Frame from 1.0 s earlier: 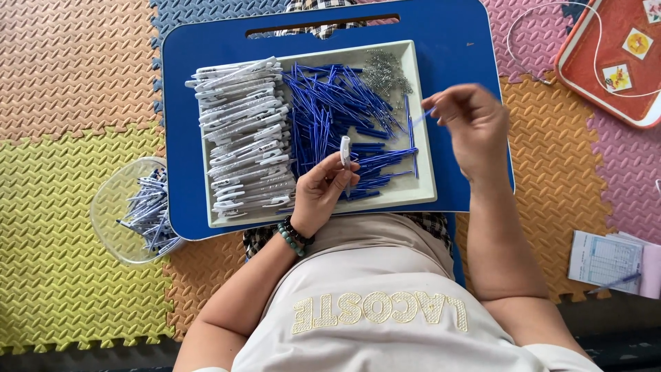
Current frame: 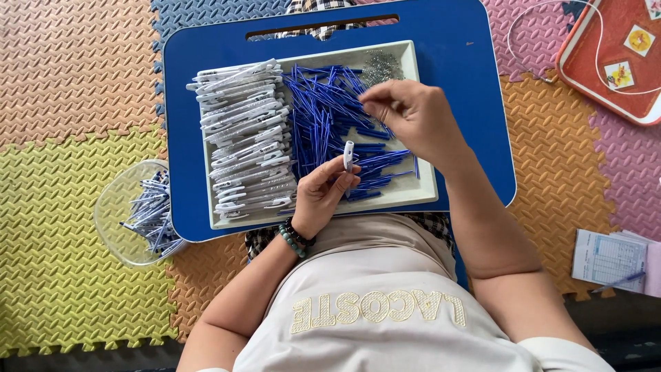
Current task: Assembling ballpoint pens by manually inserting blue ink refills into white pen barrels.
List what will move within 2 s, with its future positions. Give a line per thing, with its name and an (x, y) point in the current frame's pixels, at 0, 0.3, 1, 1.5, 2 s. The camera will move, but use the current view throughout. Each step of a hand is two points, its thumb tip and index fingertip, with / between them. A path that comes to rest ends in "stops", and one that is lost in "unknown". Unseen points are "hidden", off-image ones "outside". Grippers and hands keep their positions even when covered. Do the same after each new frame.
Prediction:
blue ink refill: hidden hidden (364, 110) (356, 121) (353, 127)
right hand: (364, 104)/(360, 100) (375, 132)/(378, 131) (364, 113)/(366, 81) (356, 118)/(358, 97) (357, 118)/(357, 109)

